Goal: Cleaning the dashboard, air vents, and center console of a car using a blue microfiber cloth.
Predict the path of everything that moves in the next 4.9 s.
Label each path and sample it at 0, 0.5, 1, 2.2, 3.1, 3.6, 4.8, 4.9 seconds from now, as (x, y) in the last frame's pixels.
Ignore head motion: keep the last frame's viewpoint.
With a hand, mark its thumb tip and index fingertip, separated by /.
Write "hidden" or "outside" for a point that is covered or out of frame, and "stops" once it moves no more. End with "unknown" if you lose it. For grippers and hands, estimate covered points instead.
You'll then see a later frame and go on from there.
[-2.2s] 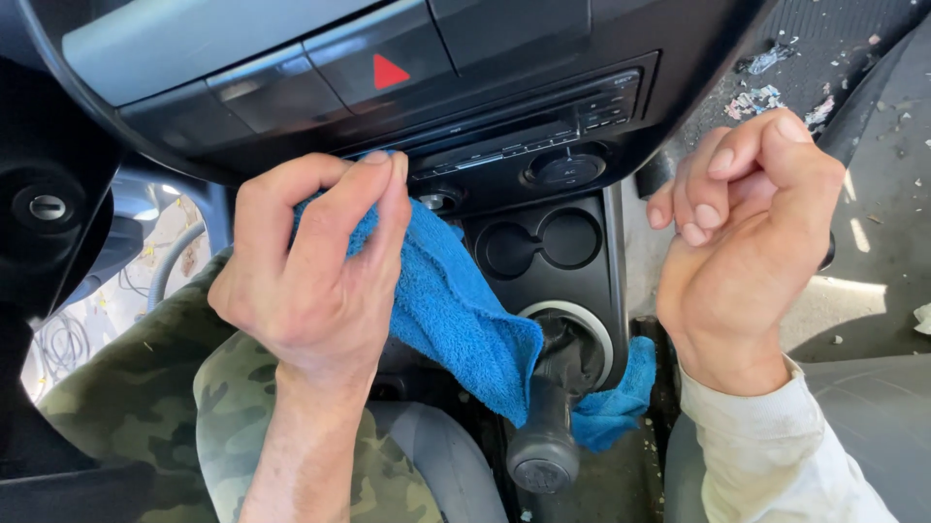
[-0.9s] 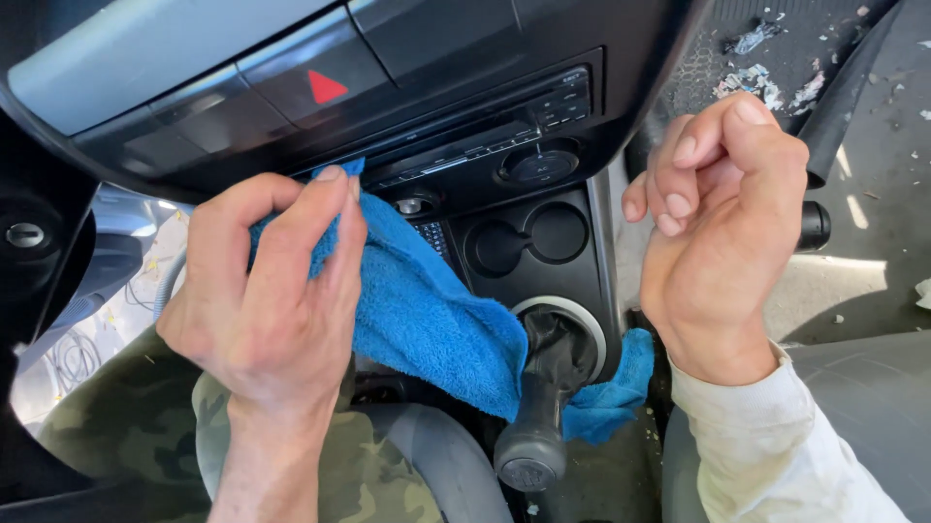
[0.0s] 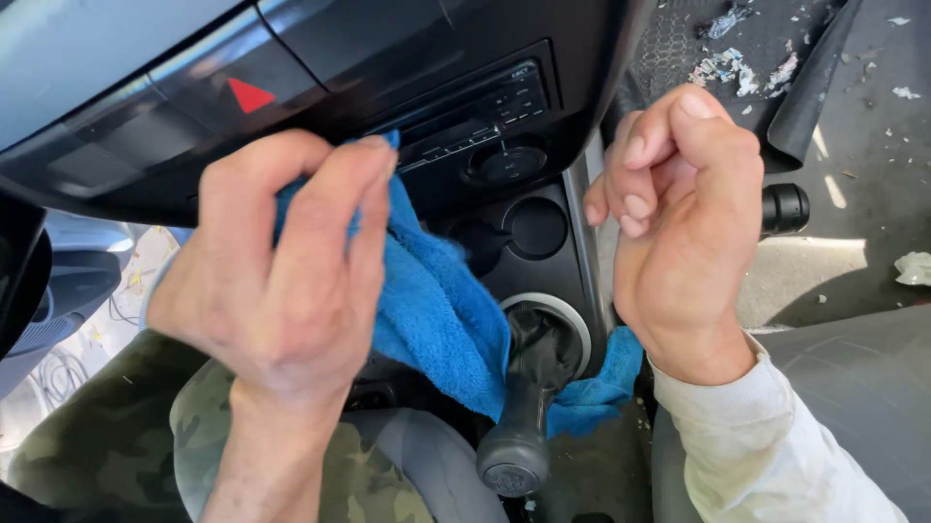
blue microfiber cloth: (429, 298) (477, 276) (493, 283) (340, 343) (371, 328) (387, 352) (397, 332) (391, 325)
left hand: (350, 203)/(357, 182) (434, 142)/(465, 122) (480, 101)/(506, 81) (228, 241)/(199, 236) (278, 203)/(255, 201) (348, 309)/(320, 298) (317, 260)/(418, 269) (315, 259)/(417, 270)
right hand: (706, 107)/(652, 175) (703, 103)/(646, 170) (689, 111)/(636, 181) (696, 113)/(656, 184) (689, 119)/(650, 189) (437, 345)/(446, 297) (360, 136)/(396, 142) (353, 134)/(401, 124)

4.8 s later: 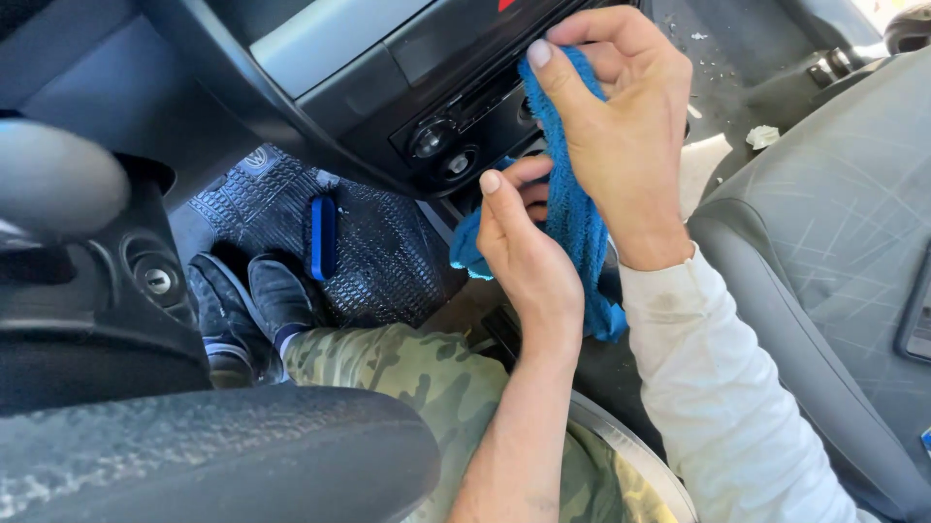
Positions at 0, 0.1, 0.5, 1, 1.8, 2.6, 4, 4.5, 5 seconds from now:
blue microfiber cloth: (570, 203) (568, 196) (587, 191) (587, 196) (593, 193) (530, 151) (569, 165) (525, 205) (480, 177)
left hand: (487, 177)/(552, 167) (484, 178)/(552, 167) (550, 117)/(542, 98) (526, 145)/(526, 150) (549, 152)/(540, 153) (560, 140)/(538, 127) (543, 151)/(567, 160) (457, 205)/(496, 219) (447, 206)/(487, 230)
right hand: (531, 48)/(549, 50) (541, 39)/(562, 29) (549, 46)/(566, 38) (610, 224)/(596, 208) (598, 266)/(582, 241) (552, 109)/(549, 88) (551, 52)/(549, 37) (487, 100)/(539, 112) (461, 117)/(523, 131)

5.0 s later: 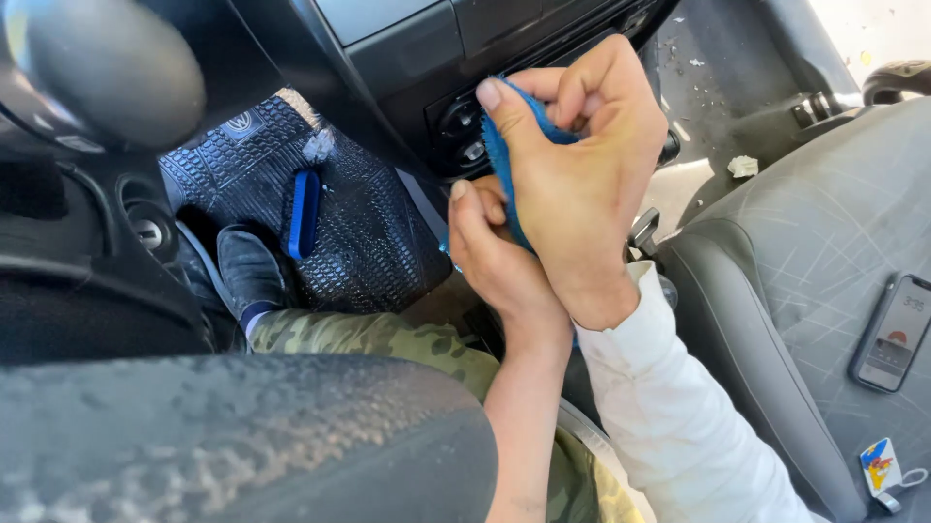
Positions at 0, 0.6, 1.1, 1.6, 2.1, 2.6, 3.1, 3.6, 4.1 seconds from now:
blue microfiber cloth: (503, 160) (518, 208) (477, 178) (528, 74) (615, 62) (635, 65) outside (637, 21) (461, 183)
left hand: (461, 187)/(498, 217) (566, 257)/(497, 234) (411, 154)/(388, 129) (546, 53)/(571, 4) (585, 20)/outside (600, 19)/outside outside (594, 26)/outside (425, 158)/(426, 134)
right hand: (496, 93)/(562, 115) (532, 214)/(616, 198) (699, 67)/(668, 89) (808, 39)/(767, 61) (828, 13)/(808, 29) (820, 8)/(808, 20) (804, 14)/(797, 23) (778, 5)/(762, 19) (697, 81)/(653, 104)

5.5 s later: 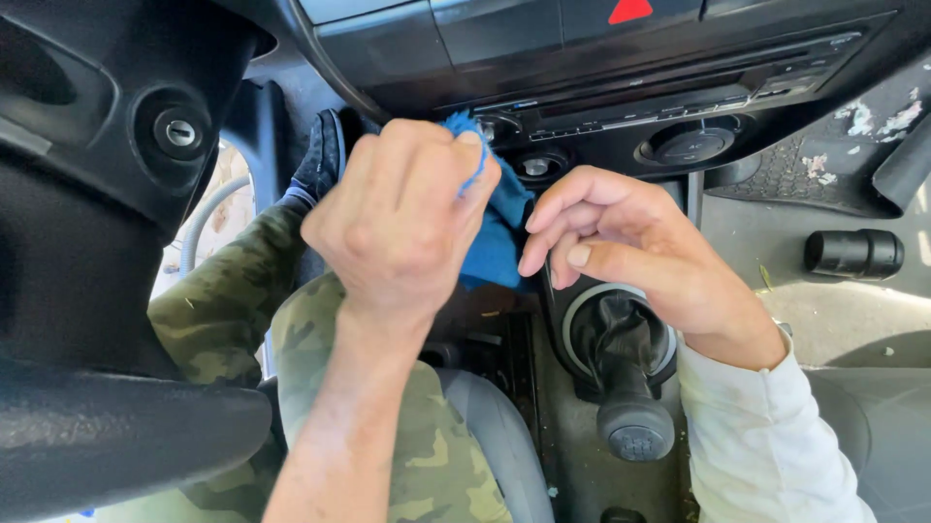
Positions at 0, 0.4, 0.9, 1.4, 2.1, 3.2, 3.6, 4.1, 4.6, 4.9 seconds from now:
blue microfiber cloth: (495, 225) (525, 198) (523, 198) (503, 194) (484, 240) (512, 202) (532, 238) (527, 260) (501, 227) (519, 224)
left hand: (481, 145)/(460, 159) (483, 144)/(468, 172) (481, 141)/(466, 177) (469, 146)/(444, 191) (485, 239)/(459, 232) (536, 253)/(533, 246) (463, 215)/(457, 213) (500, 242)/(493, 235) (473, 148)/(457, 122) (476, 144)/(456, 134)
right hand: (573, 252)/(536, 229) (584, 251)/(547, 228) (618, 236)/(583, 210) (626, 243)/(590, 226) (499, 263)/(477, 224) (544, 294)/(529, 285) (588, 290)/(538, 263) (537, 290)/(507, 273) (514, 243)/(480, 221) (543, 262)/(507, 240)

